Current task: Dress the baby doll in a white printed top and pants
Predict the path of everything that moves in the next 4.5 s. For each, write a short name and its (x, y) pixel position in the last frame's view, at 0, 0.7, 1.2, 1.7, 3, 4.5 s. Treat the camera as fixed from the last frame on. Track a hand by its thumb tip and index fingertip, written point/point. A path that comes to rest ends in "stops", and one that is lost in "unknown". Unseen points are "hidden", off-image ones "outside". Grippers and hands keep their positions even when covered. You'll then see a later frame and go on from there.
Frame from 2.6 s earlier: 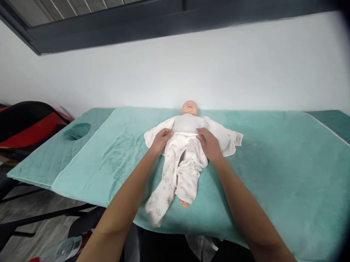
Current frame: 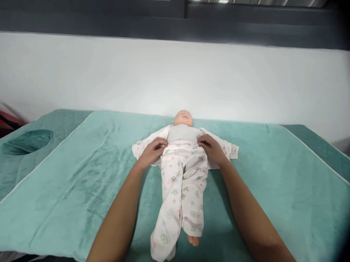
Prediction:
white printed baby pants: (182, 188) (182, 183) (184, 181) (184, 176) (183, 176) (185, 190)
left hand: (167, 147)/(168, 146) (167, 132)/(165, 134) (165, 145)/(168, 145) (173, 148)/(172, 144) (172, 141)/(170, 143) (147, 198)/(151, 197)
right hand: (200, 143)/(199, 144) (196, 136)/(198, 137) (200, 138)/(199, 139) unknown

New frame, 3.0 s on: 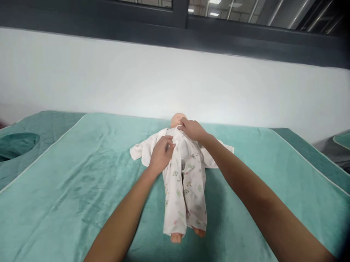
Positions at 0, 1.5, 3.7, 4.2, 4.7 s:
white printed baby pants: (184, 179) (188, 193) (188, 191) (187, 198) (187, 198)
white printed baby top: (156, 141) (156, 141) (156, 141) (209, 153) (188, 155)
left hand: (173, 145)/(172, 146) (151, 203)/(154, 202) (166, 189)/(167, 193) (145, 163)/(140, 165) (136, 164)/(132, 163)
right hand: (180, 128)/(182, 128) (216, 190)/(210, 187) (212, 190)/(208, 195) (220, 164)/(222, 165) (203, 169)/(204, 168)

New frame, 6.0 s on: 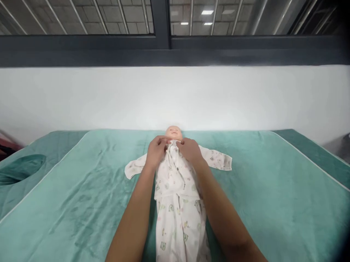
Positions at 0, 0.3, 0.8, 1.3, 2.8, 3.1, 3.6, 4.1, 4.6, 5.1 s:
left hand: (167, 139)/(170, 139) (170, 138)/(171, 140) (175, 136)/(175, 138) (176, 139)/(177, 140) (176, 144)/(175, 138) (173, 143)/(178, 138) (170, 147)/(175, 145) (176, 153)/(176, 154) (179, 148)/(179, 151) (178, 149)/(177, 150)
right hand: (178, 142)/(182, 149) (182, 136)/(182, 143) (182, 137)/(181, 143) (180, 137)/(178, 142) (177, 146)/(179, 140) (178, 146)/(179, 139) (174, 151)/(183, 154) (179, 152)/(181, 159) (181, 149)/(181, 154) (180, 152)/(181, 150)

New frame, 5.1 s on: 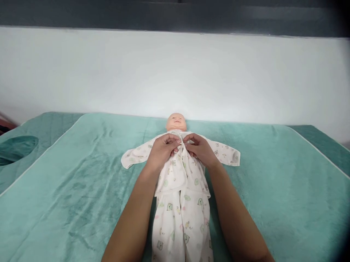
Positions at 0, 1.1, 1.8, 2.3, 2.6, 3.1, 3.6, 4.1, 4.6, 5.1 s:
left hand: (182, 141)/(181, 142) (177, 142)/(181, 139) (172, 142)/(181, 133) (171, 141)/(180, 133) (172, 140)/(177, 135) (180, 162)/(177, 163) (180, 154)/(179, 158) (185, 154)/(180, 159) (185, 154)/(179, 159) (180, 156)/(178, 162)
right hand: (185, 145)/(185, 142) (184, 144)/(185, 143) (186, 139)/(180, 138) (184, 140)/(180, 135) (192, 135)/(190, 135) (181, 152)/(188, 162) (184, 149)/(188, 155) (186, 149)/(187, 157) (182, 159)/(184, 154) (180, 160)/(184, 154)

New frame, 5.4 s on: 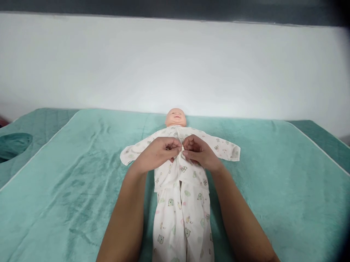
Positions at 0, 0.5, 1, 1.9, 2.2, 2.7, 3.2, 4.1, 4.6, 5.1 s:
left hand: (180, 150)/(182, 154) (182, 150)/(183, 153) (182, 150)/(182, 153) (184, 146)/(181, 148) (181, 153)/(181, 153) (168, 184)/(167, 178) (158, 196)/(163, 189) (155, 195)/(157, 200) (142, 176)/(137, 167) (128, 156)/(128, 146)
right hand: (183, 152)/(186, 148) (184, 151)/(187, 149) (183, 155)/(186, 149) (184, 153)/(185, 148) (185, 150)/(186, 148) (218, 145)/(217, 139) (182, 184)/(185, 175) (200, 193)/(203, 201) (211, 165)/(210, 170) (207, 151)/(206, 156)

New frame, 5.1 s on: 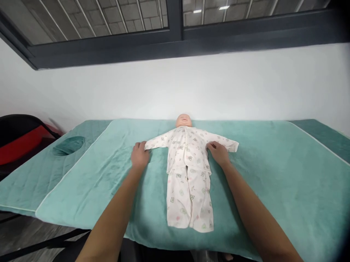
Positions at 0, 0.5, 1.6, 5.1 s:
left hand: (148, 149)/(148, 143) (140, 153)/(142, 146) (139, 152)/(140, 147) unknown
right hand: (209, 144)/(208, 149) (209, 146)/(208, 150) (193, 249)/(195, 244) unknown

